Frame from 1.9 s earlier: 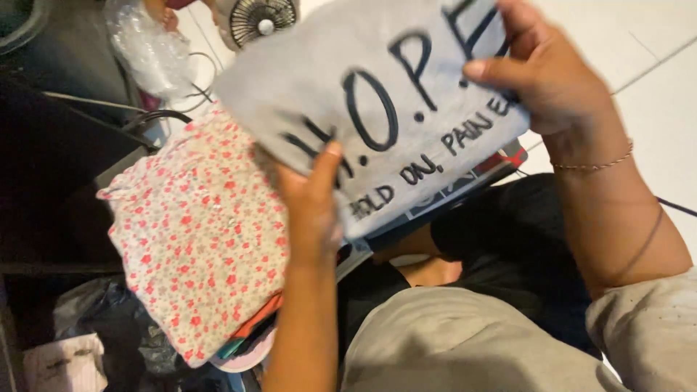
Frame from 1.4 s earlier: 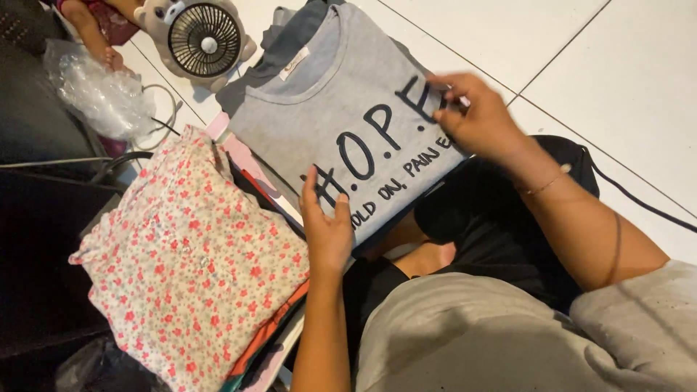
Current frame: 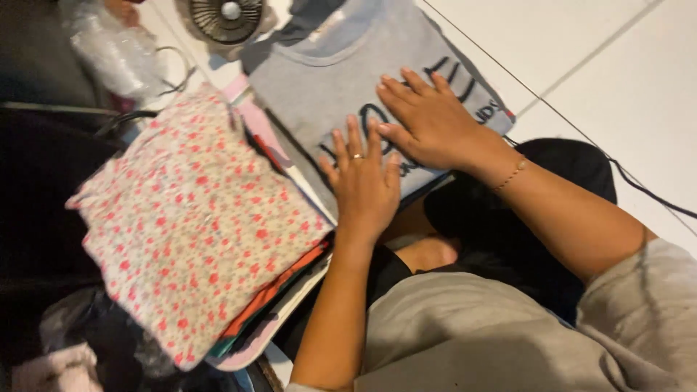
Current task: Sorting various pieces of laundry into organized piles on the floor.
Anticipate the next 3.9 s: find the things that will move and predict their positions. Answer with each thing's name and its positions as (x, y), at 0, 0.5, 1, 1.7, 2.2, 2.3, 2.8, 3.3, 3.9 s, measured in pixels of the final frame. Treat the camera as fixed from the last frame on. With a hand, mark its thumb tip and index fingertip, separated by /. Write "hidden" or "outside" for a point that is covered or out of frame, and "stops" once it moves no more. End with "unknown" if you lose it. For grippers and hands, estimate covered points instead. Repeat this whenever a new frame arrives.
white and pink floral top: (196, 223) (196, 223) (187, 236) (201, 247) (211, 242) (212, 239) (208, 251) (301, 71) (360, 105)
left hand: (397, 157)/(371, 121) (263, 302)/(230, 273) (240, 328)/(215, 306) (193, 376)/(172, 352) (113, 361)/(151, 299) (165, 332)/(168, 292) (121, 329)/(124, 260) (289, 168)/(249, 129) (340, 206)/(304, 172)
right hand: (383, 126)/(381, 86) (322, 231)/(294, 192) (256, 272)/(251, 256) (317, 263)/(295, 235) (321, 246)/(321, 208) (320, 252)/(313, 206) (277, 214)/(249, 183) (421, 36)/(397, 17) (467, 93)/(455, 62)

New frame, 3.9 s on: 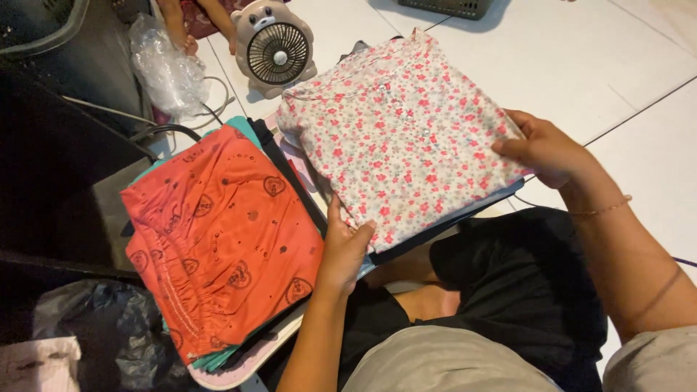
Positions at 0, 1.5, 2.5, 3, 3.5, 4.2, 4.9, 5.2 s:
white and pink floral top: (403, 142) (321, 156) stops
coral printed shorts: (223, 240) (223, 240) (226, 234) (212, 230) (236, 232) (241, 244) (409, 134) (407, 125)
left hand: (371, 228)/(341, 192) (315, 310)/(272, 255) (271, 302)/(276, 271) (310, 310)/(280, 263) (311, 309)/(279, 260) (307, 311)/(264, 249) (430, 206)/(449, 161) (445, 207)/(449, 159)
right hand: (499, 148)/(490, 121) (314, 271)/(293, 217) (311, 212)/(313, 186) (268, 255)/(255, 227) (272, 216)/(289, 155) (273, 208)/(241, 162) (452, 110)/(452, 71) (458, 106)/(449, 65)

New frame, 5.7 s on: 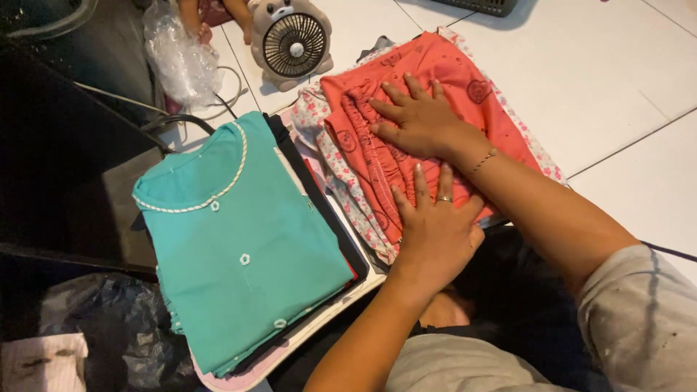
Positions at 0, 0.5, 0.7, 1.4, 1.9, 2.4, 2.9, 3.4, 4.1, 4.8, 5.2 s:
teal buttoned top: (240, 245) (240, 245) (240, 245) (240, 245) (240, 245) (229, 245) (261, 232) (272, 268) (434, 91) (436, 130) (416, 147)
left hand: (477, 225)/(478, 187) (469, 229)/(465, 184) (472, 225)/(459, 179) (404, 281)/(387, 232) (331, 298)/(314, 260) (292, 300)/(280, 254) (322, 342)/(257, 282) (183, 339)/(188, 289) (354, 98)/(298, 83) (394, 177)/(353, 134) (337, 105)/(323, 113)
right hand: (375, 128)/(375, 100) (459, 130)/(459, 98) (472, 136)/(472, 106) (431, 138)/(432, 104) (419, 159)/(415, 128) (317, 204)/(315, 189) (316, 213)/(287, 166) (264, 252)/(230, 160) (518, 71)/(500, 23) (514, 142)/(508, 107) (441, 136)/(443, 102)

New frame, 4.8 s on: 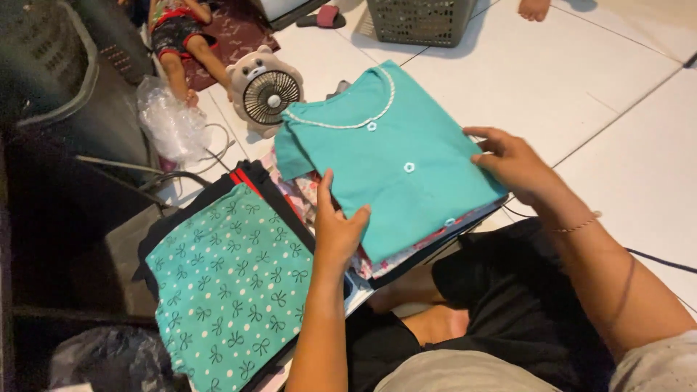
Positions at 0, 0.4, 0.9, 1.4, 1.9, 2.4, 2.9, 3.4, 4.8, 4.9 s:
teal buttoned top: (397, 158) (384, 175) (396, 178) stops
teal bow-print shorts: (229, 289) (229, 289) (229, 289) (229, 289) (229, 289) (229, 289) (229, 289) (226, 299) (403, 113) (403, 159)
left hand: (367, 206)/(326, 170) (310, 145)/(300, 154) (307, 139)/(301, 137) (369, 145)/(346, 127) (374, 160)/(351, 135) (405, 213)/(376, 182) (347, 320)/(295, 266) (298, 313)/(304, 286) (370, 240)/(385, 190) (392, 241)/(412, 202)
right hand: (474, 159)/(463, 127) (405, 162)/(402, 132) (391, 179)/(387, 155) (384, 146)/(379, 124) (391, 141)/(389, 122) (400, 179)/(394, 150) (300, 273)/(287, 245) (302, 237)/(296, 224) (448, 85)/(437, 73) (450, 125)/(447, 112)

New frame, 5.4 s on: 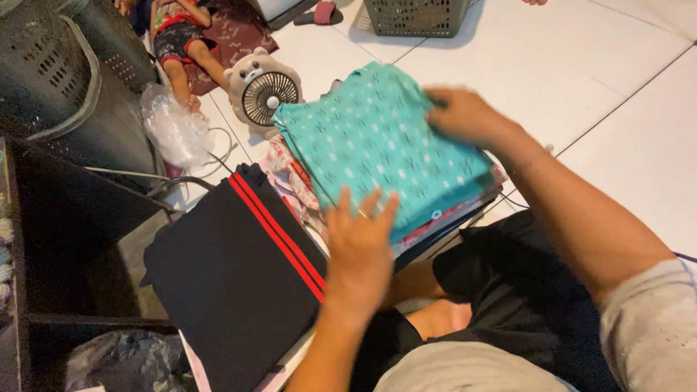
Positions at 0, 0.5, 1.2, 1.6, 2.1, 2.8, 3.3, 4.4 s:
dark pants with red stripes: (240, 278) (240, 278) (240, 278) (215, 287) (226, 274) (225, 266) (215, 271) (217, 287)
left hand: (375, 221)/(399, 196) (389, 267)/(397, 232) (321, 324)/(284, 280) (277, 319)/(267, 289) (288, 342)/(265, 306) (264, 349)/(213, 328) (260, 346)/(249, 328) (235, 387)/(217, 370)
right hand: (426, 118)/(419, 95) (319, 163)/(313, 128) (324, 160)/(321, 132) (277, 262)/(263, 214) (256, 272)/(260, 223) (264, 273)/(258, 207) (245, 241)/(221, 202) (288, 329)/(252, 317)

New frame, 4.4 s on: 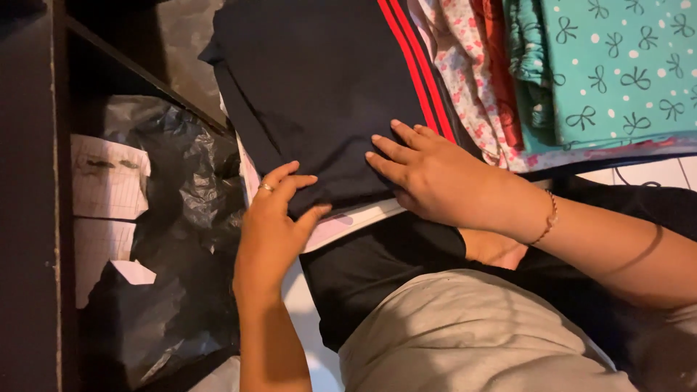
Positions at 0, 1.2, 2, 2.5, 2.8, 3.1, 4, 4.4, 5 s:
dark pants with red stripes: (327, 98) (340, 98) (435, 111) outside (676, 89) outside outside stops
plain black garment: (379, 117) (379, 117) (379, 117) (379, 117) (379, 117) (379, 117) (379, 117) (365, 93) (373, 96)
left hand: (320, 209)/(311, 181) (268, 106)/(243, 106) outside unknown
right hand: (400, 189)/(372, 153) (387, 179)/(384, 132) (484, 51)/(423, 62) outside (694, 47)/outside outside outside (645, 31)/outside (426, 113)/(421, 75)

